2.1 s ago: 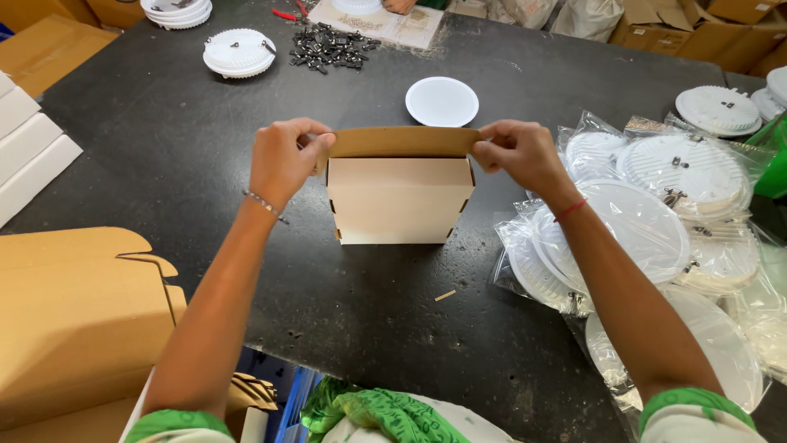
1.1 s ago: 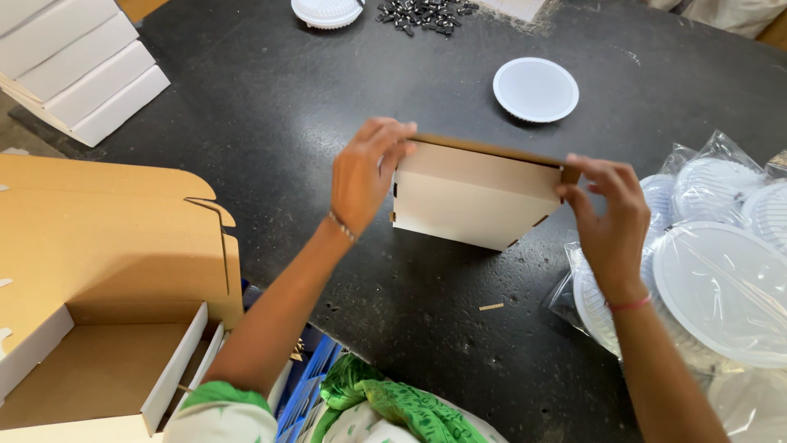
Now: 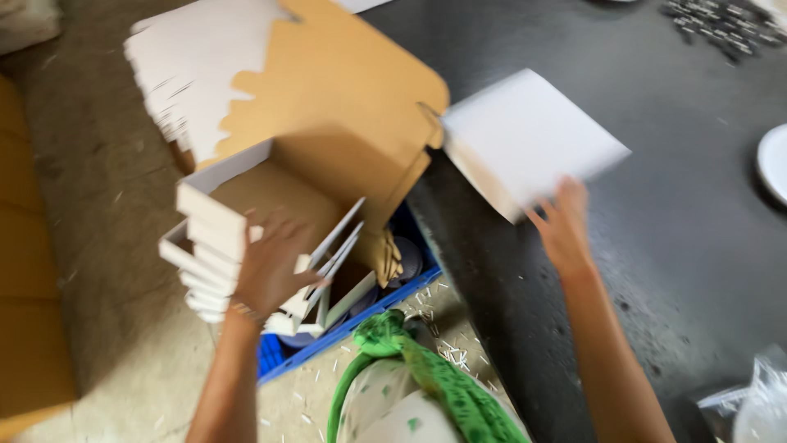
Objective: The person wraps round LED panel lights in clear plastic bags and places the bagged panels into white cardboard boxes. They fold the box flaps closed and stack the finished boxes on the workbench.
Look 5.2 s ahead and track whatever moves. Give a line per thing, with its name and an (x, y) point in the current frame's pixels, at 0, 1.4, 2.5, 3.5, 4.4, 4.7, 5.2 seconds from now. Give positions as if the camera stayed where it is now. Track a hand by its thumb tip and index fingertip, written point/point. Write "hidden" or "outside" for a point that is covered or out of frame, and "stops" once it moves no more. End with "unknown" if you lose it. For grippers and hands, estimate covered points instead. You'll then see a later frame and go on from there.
white cardboard box: (531, 144) (453, 72) stops
white cardboard box: (295, 178) (716, 332) (675, 292) (692, 317) (756, 241) (769, 240) outside
bagged round LED panel: hidden outside (596, 299) hidden hidden hidden hidden
left hand: (322, 276)/(312, 232) (593, 362)/(610, 346) (637, 191)/(676, 141) (525, 278)/(566, 225) (709, 116)/(706, 115) (714, 121)/(710, 119) (681, 154)/(693, 142)
right hand: (567, 187)/(571, 179) outside (748, 311)/outside (640, 395)/(677, 359) outside outside outside

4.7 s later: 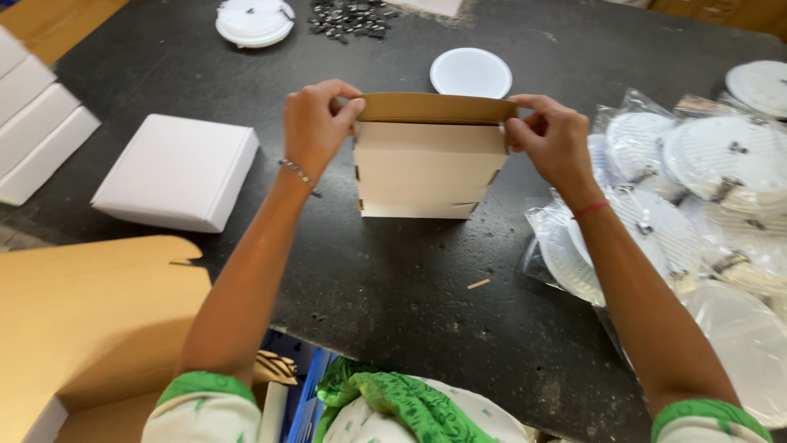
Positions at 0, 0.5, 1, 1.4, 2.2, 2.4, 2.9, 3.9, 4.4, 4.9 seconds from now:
white cardboard box: (427, 160) (427, 161) (431, 169) (432, 170) (428, 170) (430, 178) (429, 176) (206, 134) (151, 156) (148, 158)
white cardboard box: (98, 369) (98, 369) (98, 369) (98, 369) (98, 369) (98, 369) (98, 369) (98, 369) outside (194, 245)
left hand: (361, 100)/(359, 99) (359, 134)/(359, 122) (370, 174)/(358, 136) (357, 181)/(359, 135) (333, 212)/(354, 138) (330, 229)/(356, 148) (335, 238)/(362, 157) (253, 416)/(230, 382) outside (210, 395)/(217, 373)
right hand: (513, 119)/(513, 98) (507, 140)/(508, 116) (493, 191)/(508, 189) (520, 286)/(524, 285) (525, 338)/(514, 340) (467, 222)/(455, 231) (484, 303)/(487, 312) (282, 138)/(273, 142) (193, 176)/(228, 151) (402, 209)/(404, 195)

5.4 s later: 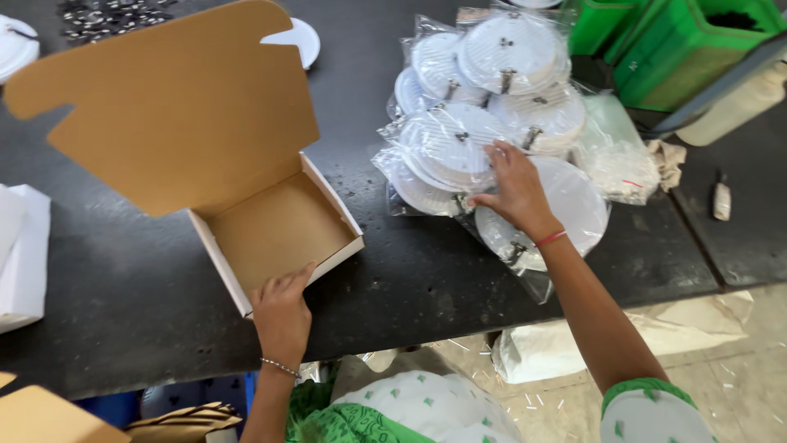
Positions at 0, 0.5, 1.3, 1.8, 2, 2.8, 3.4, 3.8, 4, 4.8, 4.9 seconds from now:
white cardboard box: (246, 191) (262, 194) (265, 177) (266, 187) (266, 194) (285, 236) (245, 168) (241, 166) (238, 157) (238, 149) (237, 151)
bagged round LED panel: (457, 145) (444, 156) (245, 240) (245, 240) (245, 240) hidden hidden hidden hidden hidden hidden
left hand: (298, 292)/(310, 263) (302, 288)/(295, 264) (173, 241)/(106, 222) (147, 141)/(121, 148) (167, 144)/(132, 120) (254, 325)/(228, 275) (162, 183)/(117, 150) (132, 158)/(130, 147) (118, 120)/(123, 125) (127, 116)/(124, 108) (134, 132)/(126, 116)
right hand: (472, 198)/(485, 152) (462, 210)/(462, 176) (318, 159)/(316, 140) (309, 104)/(312, 80) (310, 115)/(308, 83) (364, 278)/(340, 222) (315, 130)/(323, 100) (326, 116)/(312, 103) (308, 94)/(306, 90) (307, 100)/(296, 73) (306, 110)/(294, 82)

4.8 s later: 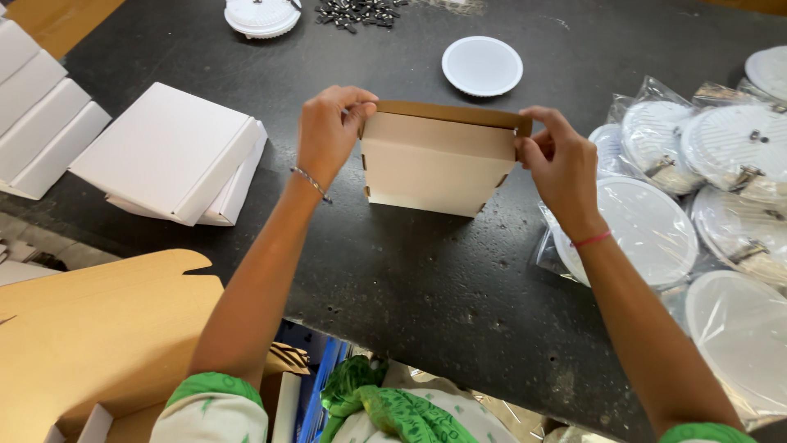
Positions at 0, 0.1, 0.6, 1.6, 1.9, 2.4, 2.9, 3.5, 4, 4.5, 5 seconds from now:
white cardboard box: (437, 160) (437, 162) (434, 161) (403, 228) (266, 155) (135, 132) stops
white cardboard box: (111, 375) (111, 375) (111, 375) (111, 375) (111, 375) (127, 418) (284, 262) (418, 193) (437, 206) (432, 204) (430, 243)
bagged round LED panel: (633, 231) (633, 231) (633, 231) (633, 231) (631, 230) (627, 228) (622, 226) (656, 212) (437, 242) (429, 252) (429, 252)
left hand: (371, 106)/(371, 98) (370, 121)/(371, 106) (382, 169)/(369, 118) (341, 423)/(347, 343) (298, 442)/(280, 378) outside (308, 372)/(313, 361) (442, 293)/(450, 284) (375, 271)/(363, 244) (358, 147)/(344, 132) (365, 227)/(370, 193)
right hand: (524, 140)/(526, 113) (519, 150)/(524, 122) (498, 177)/(523, 170) (468, 217)/(452, 216) (334, 167)/(320, 161) (281, 230)/(278, 232) (530, 263)/(542, 234) (701, 182)/(697, 188) (492, 218)/(490, 210) (514, 147)/(527, 136) (512, 222)/(503, 197)

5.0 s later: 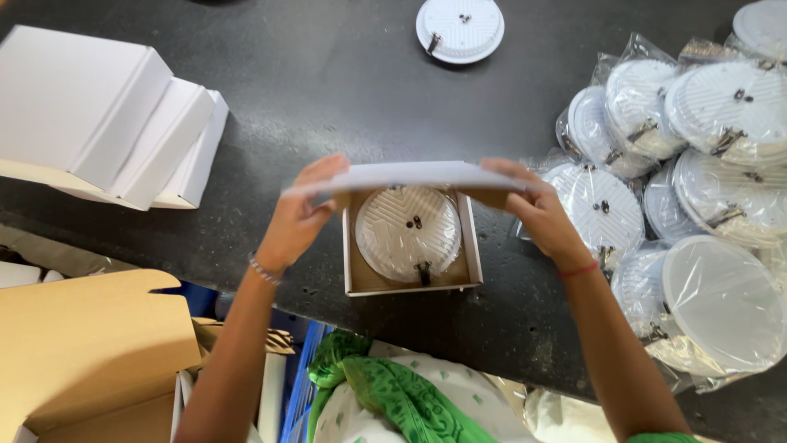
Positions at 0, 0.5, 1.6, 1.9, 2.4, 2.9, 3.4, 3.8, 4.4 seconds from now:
white cardboard box: (409, 221) (409, 233) (405, 141) (405, 141) (410, 138) (407, 143) (411, 141) (423, 189) (124, 97)
white cardboard box: (92, 375) (92, 375) (92, 375) (92, 375) (92, 375) (92, 375) (92, 375) (92, 375) (62, 428)
left hand: (338, 208)/(342, 170) (363, 309)/(357, 249) (325, 82)/(322, 86) (327, 83)/(326, 86) (333, 82)/(330, 83) (348, 158)/(331, 121) (336, 159)/(335, 112) (320, 263)/(336, 203) outside
right hand: (494, 196)/(484, 170) (474, 297)/(469, 242) (502, 94)/(502, 78) (502, 97)/(501, 80) (504, 103)/(505, 76) (491, 146)/(505, 127) (533, 304)/(536, 306) (509, 171)/(469, 195) (241, 84)/(222, 83)

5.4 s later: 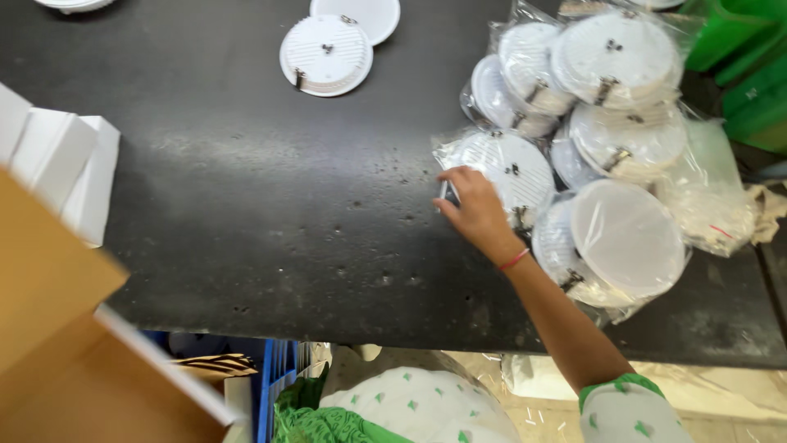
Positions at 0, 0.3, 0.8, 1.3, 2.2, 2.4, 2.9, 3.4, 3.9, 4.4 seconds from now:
white cardboard box: (154, 316) (219, 249) (298, 191) (292, 185) (305, 205) (330, 238) (324, 231) (281, 154) (275, 132) (274, 127)
bagged round LED panel: (504, 176) (505, 178) (473, 191) (303, 232) (312, 237) hidden hidden hidden hidden hidden
right hand: (436, 207)/(438, 181) (507, 225)/(500, 189) (501, 212)/(497, 174) (331, 276)/(316, 248) (374, 156)/(364, 123) (403, 206)/(382, 197) (401, 275)/(384, 217) (369, 106)/(376, 80) (358, 58)/(357, 55) (349, 57)/(346, 36)

